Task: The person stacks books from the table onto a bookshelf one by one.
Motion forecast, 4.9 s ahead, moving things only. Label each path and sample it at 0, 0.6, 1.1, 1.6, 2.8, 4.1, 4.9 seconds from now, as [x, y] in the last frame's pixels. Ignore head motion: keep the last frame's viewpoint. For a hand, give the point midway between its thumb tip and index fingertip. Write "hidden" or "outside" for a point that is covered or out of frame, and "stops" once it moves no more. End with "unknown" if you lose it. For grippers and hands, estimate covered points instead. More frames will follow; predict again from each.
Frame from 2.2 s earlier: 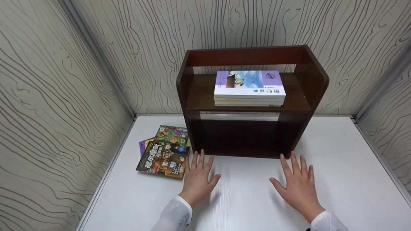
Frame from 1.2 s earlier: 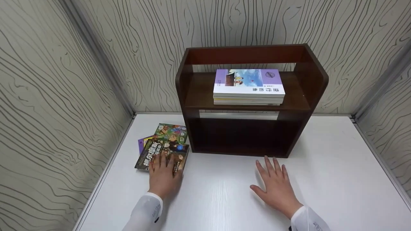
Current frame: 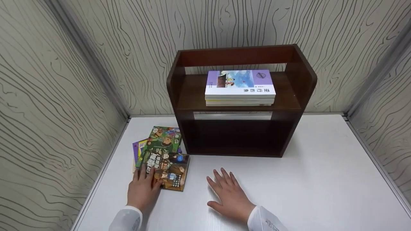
dark brown illustrated book: [164, 170] [185, 176] [200, 175] [216, 178] [231, 185] [236, 184] [238, 184]
left hand: [163, 179] [184, 187] [199, 186] [212, 187] [248, 221] [229, 213] [224, 193]

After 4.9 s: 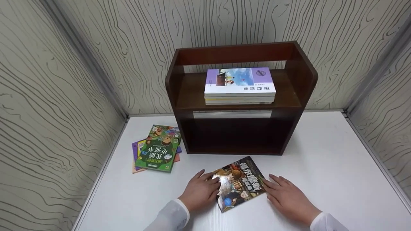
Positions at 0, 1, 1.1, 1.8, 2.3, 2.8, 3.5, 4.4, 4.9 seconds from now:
dark brown illustrated book: [239, 183] [240, 173] [240, 173] [240, 172] [239, 172] [238, 173] [237, 156] [233, 136] [234, 138]
left hand: [225, 192] [225, 180] [223, 183] [217, 186] [219, 184] [219, 188] [216, 171] [215, 149] [216, 150]
right hand: [269, 196] [271, 190] [273, 190] [279, 185] [276, 186] [270, 187] [270, 170] [264, 148] [263, 149]

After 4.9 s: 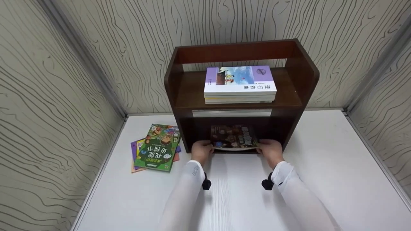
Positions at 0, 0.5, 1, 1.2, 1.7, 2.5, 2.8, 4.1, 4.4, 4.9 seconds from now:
green cartoon book: [159, 148] [159, 148] [159, 148] [159, 148] [159, 148] [159, 148] [159, 148] [162, 159] [169, 169] [183, 178]
left hand: [216, 149] [215, 147] [212, 145] [217, 146] [219, 164] [188, 175] [174, 168] [172, 175] [180, 186] [193, 195]
right hand: [263, 148] [265, 145] [264, 142] [262, 142] [261, 157] unknown

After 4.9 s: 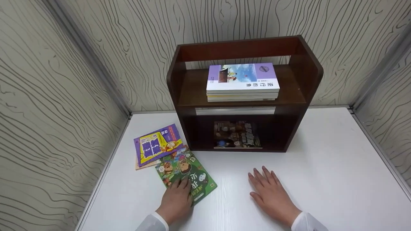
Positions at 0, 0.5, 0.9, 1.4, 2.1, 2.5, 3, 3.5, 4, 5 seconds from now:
green cartoon book: [186, 176] [203, 179] [206, 178] [212, 178] [239, 174] [244, 173] [244, 172] [243, 173] [244, 172] [244, 170]
left hand: [196, 192] [216, 191] [206, 184] [197, 182] [220, 178] [223, 179] [216, 182] [215, 185] [215, 186] [221, 184]
right hand: [255, 188] [244, 191] [240, 196] [244, 192] [274, 184] [280, 183] [281, 187] [283, 188] [286, 186] [279, 184]

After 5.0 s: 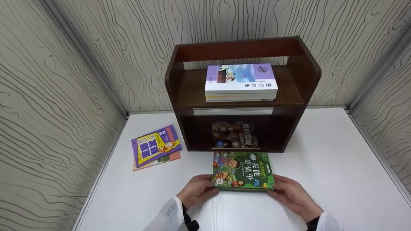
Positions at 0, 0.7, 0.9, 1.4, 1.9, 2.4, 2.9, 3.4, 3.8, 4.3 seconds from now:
green cartoon book: [243, 170] [244, 171] [244, 168] [243, 153] [239, 140] [237, 131] stops
left hand: [220, 184] [220, 186] [219, 184] [216, 170] [215, 155] [215, 146] [216, 144] [217, 146] [213, 143] [216, 148]
right hand: [277, 184] [280, 185] [280, 183] [280, 169] [275, 155] [267, 144] [267, 143] [267, 145] [267, 142] [260, 145]

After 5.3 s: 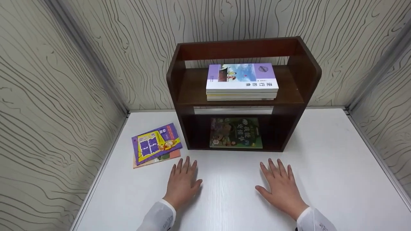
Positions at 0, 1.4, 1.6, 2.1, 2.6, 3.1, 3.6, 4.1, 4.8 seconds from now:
purple and yellow book: [157, 144] [158, 148] [161, 152] [164, 157] [164, 158] [170, 164] [191, 178] [209, 174] [228, 177]
peach illustrated book: [158, 160] [141, 140] [144, 143] [149, 145] [162, 150] stops
left hand: [204, 176] [165, 171] [167, 176] [169, 178] [170, 177] [175, 185] [193, 198] [211, 194] [224, 194]

